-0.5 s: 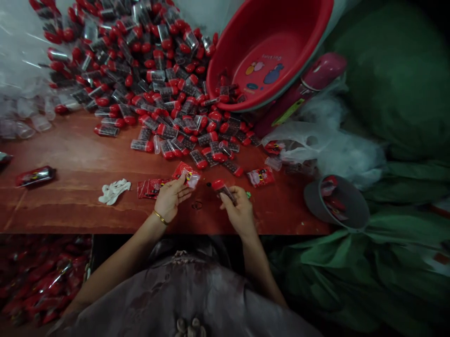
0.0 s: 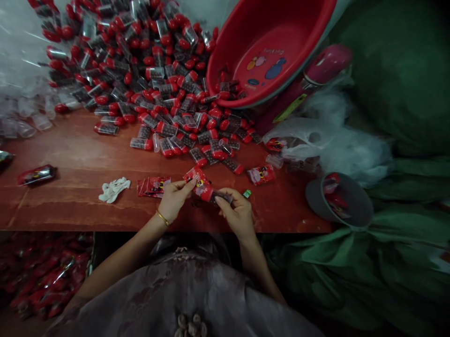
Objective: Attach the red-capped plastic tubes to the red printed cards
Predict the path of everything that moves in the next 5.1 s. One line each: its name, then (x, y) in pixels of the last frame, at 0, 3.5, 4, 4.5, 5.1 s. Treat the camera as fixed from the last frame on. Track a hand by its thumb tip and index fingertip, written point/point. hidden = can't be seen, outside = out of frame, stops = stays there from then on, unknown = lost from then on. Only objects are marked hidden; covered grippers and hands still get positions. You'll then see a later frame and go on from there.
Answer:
red printed card sleeve: (199, 183) (270, 145) hidden hidden hidden
left hand: (199, 180)/(197, 187) (126, 191)/(122, 179) (115, 191)/(121, 175) (107, 195)/(111, 187) (160, 187)/(160, 180)
right hand: (217, 197)/(216, 195) (266, 148)/(267, 144) (214, 154)/(216, 144) (213, 164)/(216, 153) (175, 183)/(171, 174)

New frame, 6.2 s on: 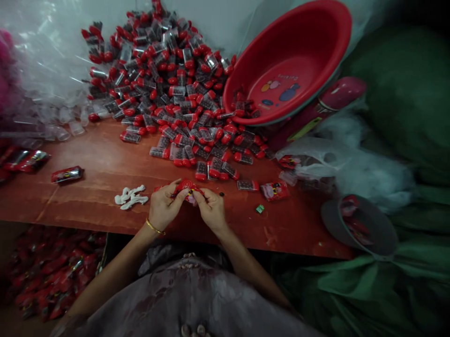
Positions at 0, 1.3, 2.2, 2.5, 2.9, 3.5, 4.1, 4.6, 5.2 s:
red-capped plastic tube: hidden (221, 185) (221, 216) (219, 217) (220, 212) (219, 213) (219, 210) (210, 200) (207, 192)
red printed card sleeve: (188, 191) (203, 191) (208, 191) (206, 194) (209, 195) (208, 198) (208, 195) (203, 192) (205, 190)
left hand: (188, 192)/(188, 188) (207, 190)/(205, 187) (206, 188)/(202, 196) (205, 191)/(206, 190) (207, 191)/(209, 189) (204, 193)/(204, 195) (215, 202)/(211, 197) (214, 194)/(208, 204) (215, 198)/(212, 209)
right hand: (194, 191)/(190, 199) (212, 192)/(215, 188) (221, 214)/(219, 225) (217, 210)/(216, 221) (217, 210)/(218, 220) (218, 211)/(219, 224) (220, 208)/(217, 218) (218, 204)/(216, 218) (211, 203)/(212, 213)

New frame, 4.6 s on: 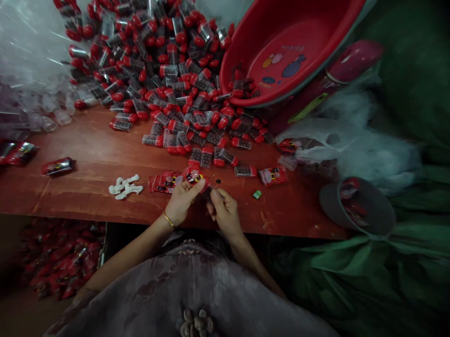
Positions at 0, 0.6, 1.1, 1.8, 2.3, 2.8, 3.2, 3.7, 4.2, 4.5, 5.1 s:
red-capped plastic tube: (203, 187) (200, 179) (130, 167) (54, 165) stops
red printed card sleeve: (196, 179) (197, 177) (129, 166) (54, 165) stops
red-capped plastic tube: hidden hidden hidden (214, 176) (218, 174) (218, 174) (219, 175) (221, 184) (215, 196) (213, 195) (204, 192)
red printed card sleeve: hidden hidden hidden (170, 182) (174, 180) (183, 178) (181, 175) (182, 177) (191, 181) (193, 184) (190, 181)
left hand: (207, 181)/(203, 191) (208, 185)/(206, 196) (138, 171)/(143, 177) (133, 178)/(129, 168) (171, 179)/(175, 174) (187, 179)/(187, 180) (180, 172)/(178, 174) (180, 174)/(178, 176) (192, 179)/(190, 178) (196, 181)/(194, 178) (200, 181)/(199, 188)
right hand: (212, 191)/(211, 204) (205, 190)/(206, 200) (202, 173)/(205, 170) (205, 182)/(211, 173) (185, 184)/(184, 177) (192, 176)/(192, 189) (226, 179)/(218, 165) (221, 190)/(220, 181) (217, 202)/(214, 189) (213, 201)/(213, 187) (203, 196)/(205, 184)

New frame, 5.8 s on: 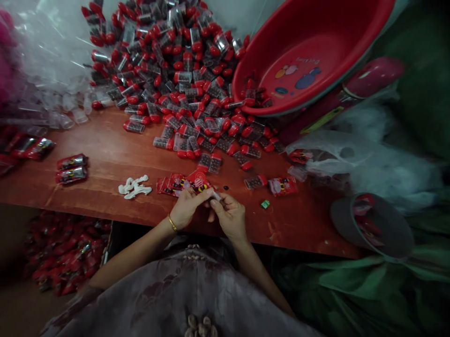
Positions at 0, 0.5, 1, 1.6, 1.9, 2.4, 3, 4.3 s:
red-capped plastic tube: (207, 189) (157, 166) (90, 154) stops
red printed card sleeve: (201, 183) (157, 165) (90, 154) stops
red-capped plastic tube: (255, 182) (255, 182) (255, 182) (255, 182) (255, 182) (255, 182) (229, 201) (206, 187)
red printed card sleeve: hidden (181, 182) (181, 182) (188, 178) (196, 183) (199, 179) (203, 181) (198, 177)
left hand: (216, 190)/(215, 198) (162, 168)/(165, 178) (165, 172)/(164, 167) (189, 177)/(189, 180) (200, 182)/(199, 182) (202, 176)/(194, 181) (204, 176)/(198, 184) (211, 181)/(208, 189)
right hand: (210, 198)/(211, 202) (211, 182)/(224, 174) (192, 187)/(190, 177) (196, 186)/(194, 178) (204, 183)/(201, 193) (218, 178)/(216, 182) (235, 201)/(227, 198) (213, 195)/(212, 194)

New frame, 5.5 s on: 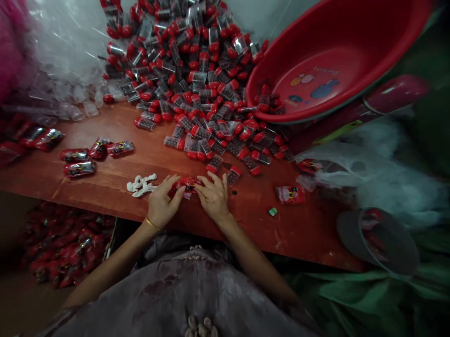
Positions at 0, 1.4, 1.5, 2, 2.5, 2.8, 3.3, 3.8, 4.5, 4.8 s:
red-capped plastic tube: (233, 174) (232, 174) (235, 175) (234, 208) (228, 203) (222, 189) (220, 182) (135, 151) (128, 155) (128, 155)
red printed card sleeve: (186, 184) (209, 179) (208, 179) (216, 186) (217, 188) (217, 184) (218, 180) (135, 151) (128, 155) (128, 155)
red printed card sleeve: hidden hidden hidden hidden hidden hidden hidden (190, 185) (194, 179) (199, 175)
left hand: (186, 189)/(181, 177) (212, 175)/(203, 181) (211, 174)/(203, 181) (220, 180)/(213, 183) (228, 190)/(220, 189) (229, 194)/(224, 191) (230, 192)/(227, 198) (136, 145)/(147, 148) (197, 189)/(189, 170) (199, 173)/(197, 173)
right hand: (197, 187)/(192, 185) (226, 177)/(238, 168) (232, 179)/(237, 172) (243, 212)/(235, 207) (237, 205)/(228, 200) (229, 197)/(225, 192) (224, 194)/(227, 199) (239, 172)/(246, 163) (205, 183)/(201, 181) (208, 182)/(205, 177)

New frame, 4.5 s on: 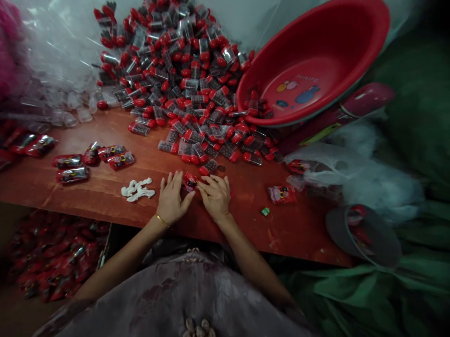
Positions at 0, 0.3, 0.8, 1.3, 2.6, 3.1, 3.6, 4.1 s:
red-capped plastic tube: hidden hidden hidden hidden (230, 201) (223, 207) stops
red printed card sleeve: (189, 183) (194, 178) (199, 174) (208, 175) (203, 186) (208, 190) (207, 189) (211, 186)
left hand: (192, 192)/(184, 173) (193, 176)/(192, 176) (196, 177)/(187, 185) (204, 182)/(201, 178) (207, 179)/(203, 183) (211, 180)/(207, 188) (210, 176)/(203, 189) (222, 196)/(217, 193)
right hand: (199, 185)/(196, 184) (202, 184)/(200, 180) (210, 172)/(205, 175) (214, 177)/(209, 186) (231, 206)/(231, 195) (226, 215)/(227, 201) stops

